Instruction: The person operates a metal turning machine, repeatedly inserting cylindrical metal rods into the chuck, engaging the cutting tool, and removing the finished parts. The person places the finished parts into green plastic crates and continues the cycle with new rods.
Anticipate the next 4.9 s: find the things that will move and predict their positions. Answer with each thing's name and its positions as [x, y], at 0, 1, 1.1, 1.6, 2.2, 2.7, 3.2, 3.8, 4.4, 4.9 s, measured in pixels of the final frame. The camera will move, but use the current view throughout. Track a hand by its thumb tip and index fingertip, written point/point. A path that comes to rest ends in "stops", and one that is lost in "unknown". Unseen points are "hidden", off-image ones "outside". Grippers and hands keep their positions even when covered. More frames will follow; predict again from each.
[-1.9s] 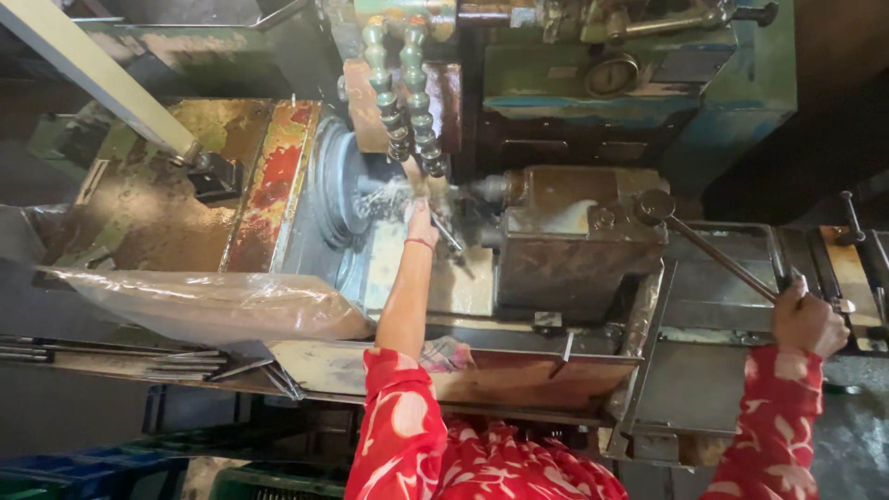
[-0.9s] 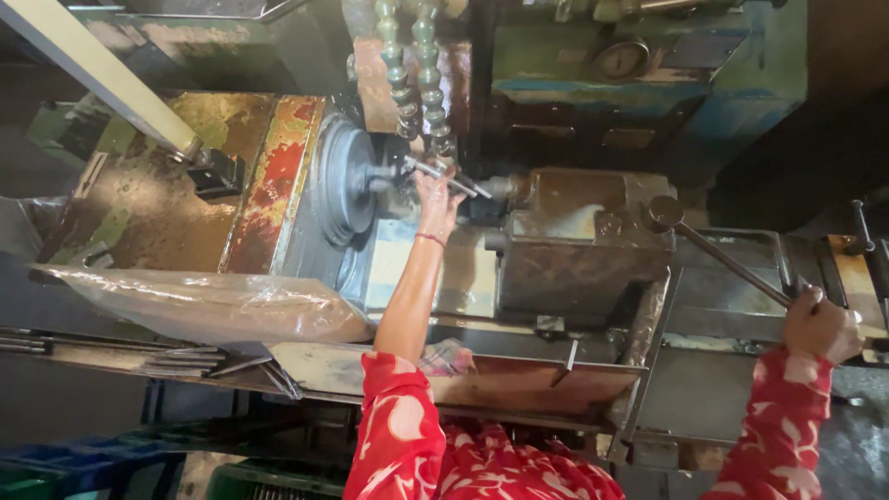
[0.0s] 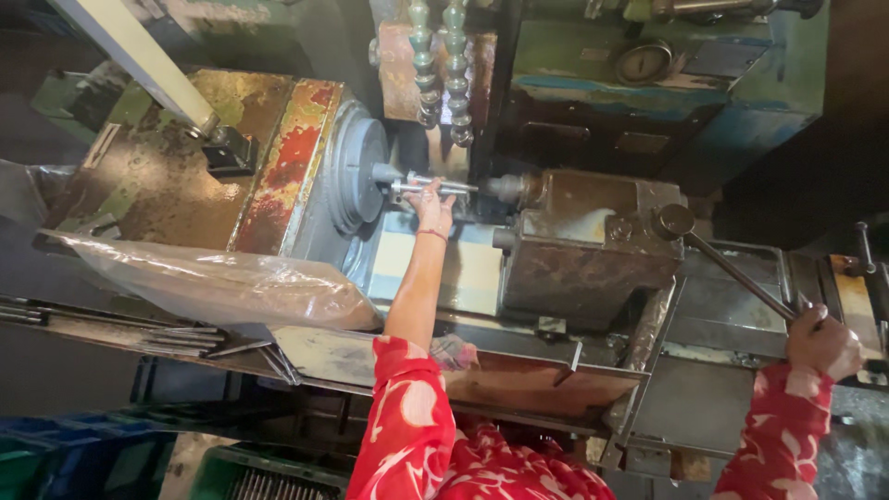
cylindrical steel rod: [436, 190] [433, 190] [428, 192] [386, 318] [267, 490] outside outside hidden hidden hidden
ring-shaped metal drive clamp: [399, 187] [396, 183] [392, 179] [385, 307] [272, 479] outside outside outside outside outside
left hand: [441, 173]/[411, 170] [431, 168]/[409, 172] [423, 156]/[407, 163] [412, 319]/[411, 325] [284, 463]/[290, 483] outside outside outside outside outside
right hand: [821, 304]/[815, 316] [826, 345]/[818, 352] [810, 393]/[792, 402] [643, 446]/[637, 458] [313, 465]/[317, 474] [282, 497]/outside outside outside/[387, 483] outside/[419, 483] outside

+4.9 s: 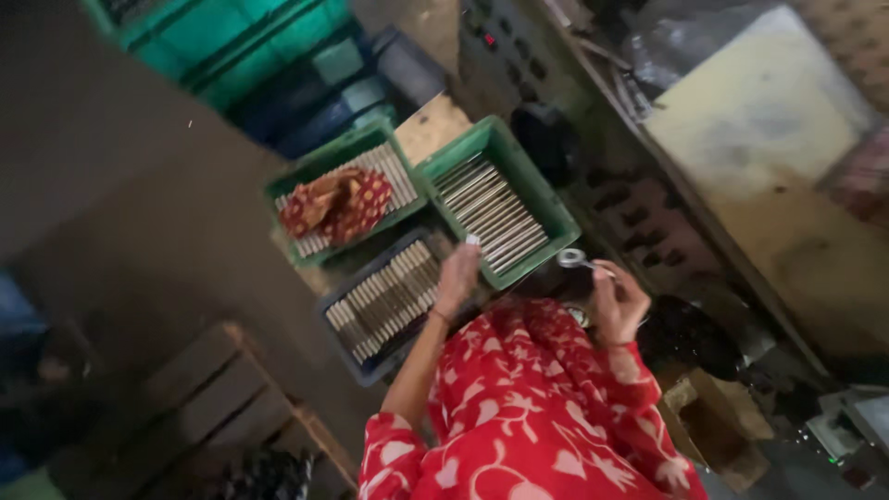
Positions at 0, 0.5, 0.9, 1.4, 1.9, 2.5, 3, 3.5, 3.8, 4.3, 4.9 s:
cylindrical steel rod: [471, 246] [563, 243] [570, 247] [573, 244] [597, 245] [577, 260] [504, 273] [476, 278] [473, 279] [470, 276] [647, 204]
ring-shaped metal drive clamp: [571, 258] [568, 241] [567, 243] [577, 241] [604, 239] [599, 240] [522, 246] hidden hidden hidden hidden
small metal key wrench: hidden hidden [595, 251] [600, 261] [616, 282] [630, 277] [585, 295] [585, 320] hidden hidden hidden
left hand: [476, 249]/[481, 247] [574, 242]/[572, 224] [599, 262]/[590, 241] [605, 256]/[593, 245] [625, 265]/[618, 258] [630, 256]/[614, 256] [532, 223]/[528, 231] [509, 223]/[499, 234] [511, 228]/[500, 234] [490, 212]/[490, 239] [675, 222]/[662, 211]
right hand: [599, 270]/[598, 263] [605, 259]/[593, 253] [618, 251]/[598, 269] [601, 270]/[605, 266] [602, 288]/[590, 298] [623, 299]/[602, 308] [573, 293]/[571, 305] [580, 307]/[560, 323] [578, 313]/[559, 328] [614, 311]/[592, 322] outside

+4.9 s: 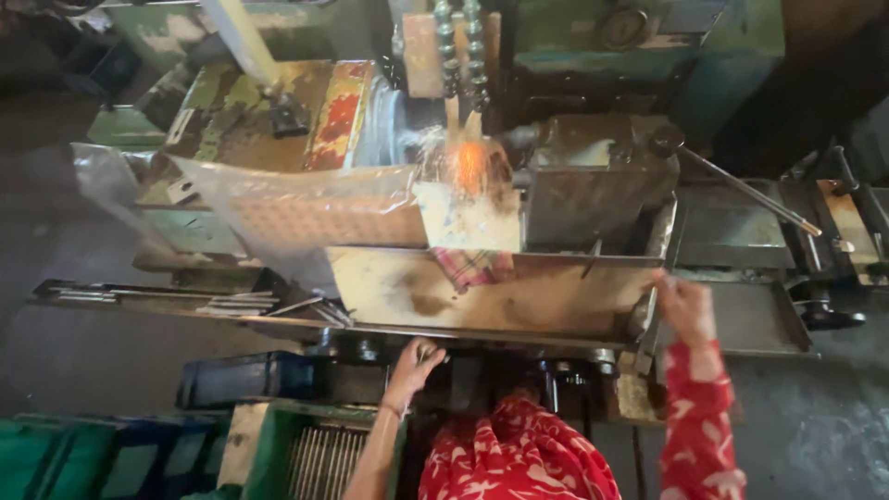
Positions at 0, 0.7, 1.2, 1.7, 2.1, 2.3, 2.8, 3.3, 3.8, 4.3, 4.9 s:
steel lever with round hub: [742, 186] [730, 187] [728, 191] [728, 192] [729, 192] [729, 193] [729, 193] [725, 201] [730, 194] stops
cylindrical steel rod: hidden hidden hidden hidden hidden hidden hidden [460, 150] [478, 139] [470, 152] [456, 153]
cylindrical steel rod: [422, 354] [481, 178] [475, 185] [474, 184] [476, 183] [477, 185] [478, 184] [475, 174] [490, 138] [480, 150] [464, 149]
ring-shaped metal drive clamp: hidden hidden hidden hidden hidden hidden hidden [456, 161] [459, 127] [452, 141] [432, 146]
ring-shaped metal drive clamp: hidden hidden hidden hidden hidden hidden hidden [431, 145] [446, 129] [439, 145] [423, 150]
left hand: [448, 348]/[437, 346] [458, 136]/[459, 143] [455, 145]/[457, 139] [457, 139]/[459, 139] [455, 142]/[456, 136] [456, 141]/[450, 139] [455, 146]/[447, 143] [460, 141]/[450, 133] [478, 123]/[463, 121] [473, 130]/[455, 130] [458, 139]/[430, 137]
right hand: [660, 274]/[650, 287] [781, 195]/[791, 216] [798, 207]/[797, 232] [800, 210]/[798, 234] [800, 212]/[797, 222] [801, 213]/[798, 225] [803, 210]/[796, 226] [794, 218]/[792, 244] [807, 204]/[803, 218] stops

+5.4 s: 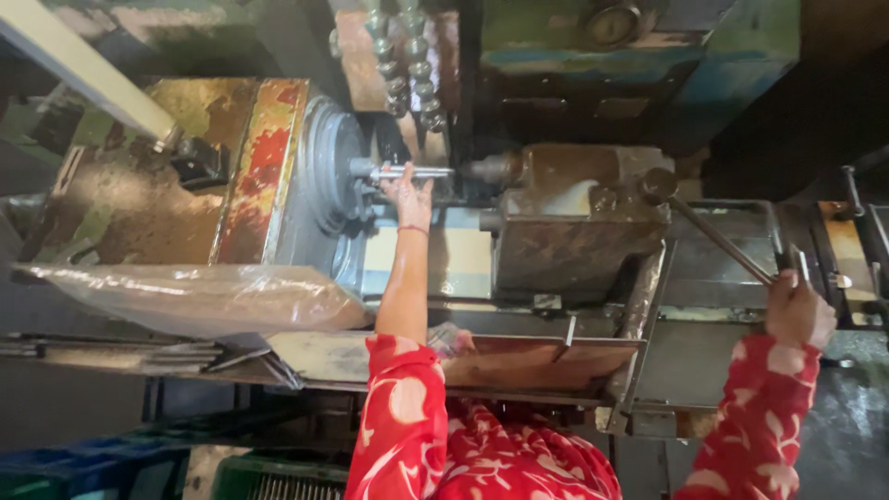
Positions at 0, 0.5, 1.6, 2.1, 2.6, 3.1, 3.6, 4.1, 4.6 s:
cylindrical steel rod: [414, 175] [413, 183] [297, 479] outside outside outside outside hidden hidden
ring-shaped metal drive clamp: [375, 175] [376, 176] [297, 476] outside outside outside outside outside [420, 497]
small metal key wrench: hidden hidden [358, 447] outside outside outside hidden hidden hidden
left hand: [410, 158]/[383, 153] [405, 157]/[383, 161] [309, 452]/[311, 474] outside outside outside outside outside outside
right hand: [788, 270]/[788, 286] [799, 304]/[808, 305] [364, 444]/[362, 455] [305, 493]/outside outside outside outside outside/[424, 490] [448, 492]/[447, 479]

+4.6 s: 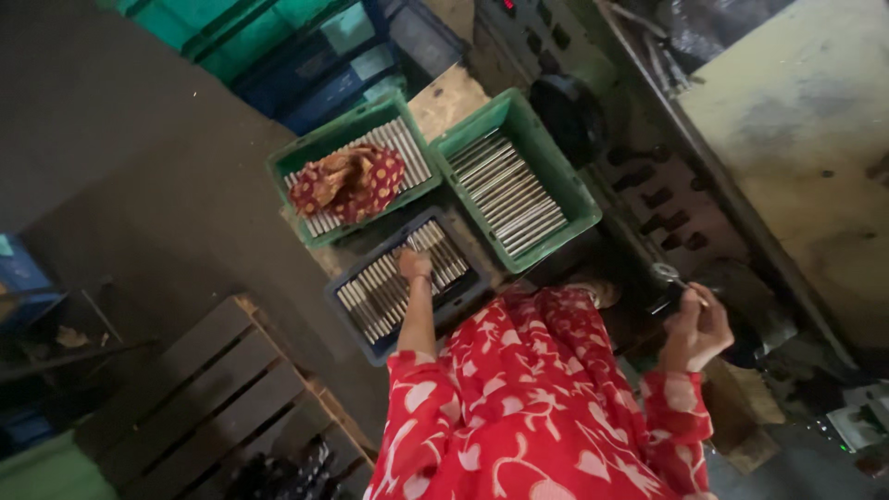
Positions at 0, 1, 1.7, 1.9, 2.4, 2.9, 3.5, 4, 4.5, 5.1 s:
cylindrical steel rod: [418, 254] [603, 251] [613, 244] [618, 254] [599, 276] [588, 287] [548, 291] [480, 269] [506, 265] [588, 218]
ring-shaped metal drive clamp: [665, 274] [604, 248] [620, 240] [626, 251] [636, 258] [642, 244] [594, 265] [478, 236] [511, 228] [620, 176]
small metal key wrench: hidden hidden [648, 271] [655, 280] [646, 300] [670, 274] [613, 286] [640, 325] hidden hidden
left hand: [426, 238]/[408, 237] [625, 277]/[624, 242] [644, 261]/[632, 253] [656, 270]/[645, 259] [655, 284]/[642, 281] [665, 253]/[649, 254] [597, 259]/[590, 261] [478, 210]/[473, 229] [512, 204]/[517, 204] [631, 162]/[616, 169]
right hand: [691, 294]/[692, 286] [642, 258]/[626, 257] [635, 278]/[663, 277] [646, 286]/[670, 284] [634, 332]/[621, 330] [656, 297]/[644, 309] [601, 291]/[620, 306] [632, 314]/[612, 331] [647, 309]/[623, 322] [833, 329]/[792, 338]

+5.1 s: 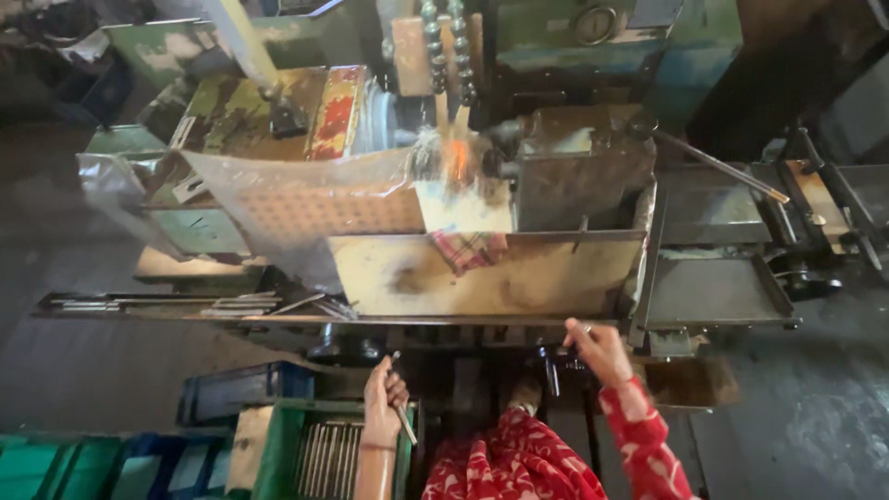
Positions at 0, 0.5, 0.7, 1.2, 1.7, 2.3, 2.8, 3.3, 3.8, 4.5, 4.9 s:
steel lever with round hub: [717, 164] [717, 164] [702, 163] [700, 173] [702, 176] [705, 179] [703, 187] [709, 182] [711, 182] [714, 186] [721, 185]
cylindrical steel rod: [403, 417] [467, 242] [478, 175] [467, 180] [469, 182] [468, 180] [466, 174] [473, 139] [464, 148] [452, 144] [451, 132]
ring-shaped metal drive clamp: hidden hidden hidden hidden hidden hidden [422, 149] [429, 129] [423, 144] [411, 149] [420, 122]
ring-shaped metal drive clamp: [390, 372] hidden hidden hidden hidden hidden hidden hidden [436, 139] [424, 142] [422, 131]
left hand: [386, 359]/[384, 372] [474, 188]/[473, 194] [463, 132]/[467, 141] [450, 137]/[449, 133] [449, 137]/[445, 141] [449, 136]/[445, 137] [449, 143]/[439, 135] [464, 124]/[447, 124] [455, 131]/[435, 134] [443, 130]/[418, 134] [455, 125]/[447, 135]
right hand: [571, 324]/[570, 346] [726, 182]/[726, 189] [748, 174]/[763, 189] [767, 180]/[771, 205] [772, 183]/[772, 195] [772, 180]/[771, 199] [768, 191]/[768, 213] [778, 182]/[777, 192] [782, 180]/[779, 195] [785, 194]/[776, 212] [675, 335]/[663, 345]

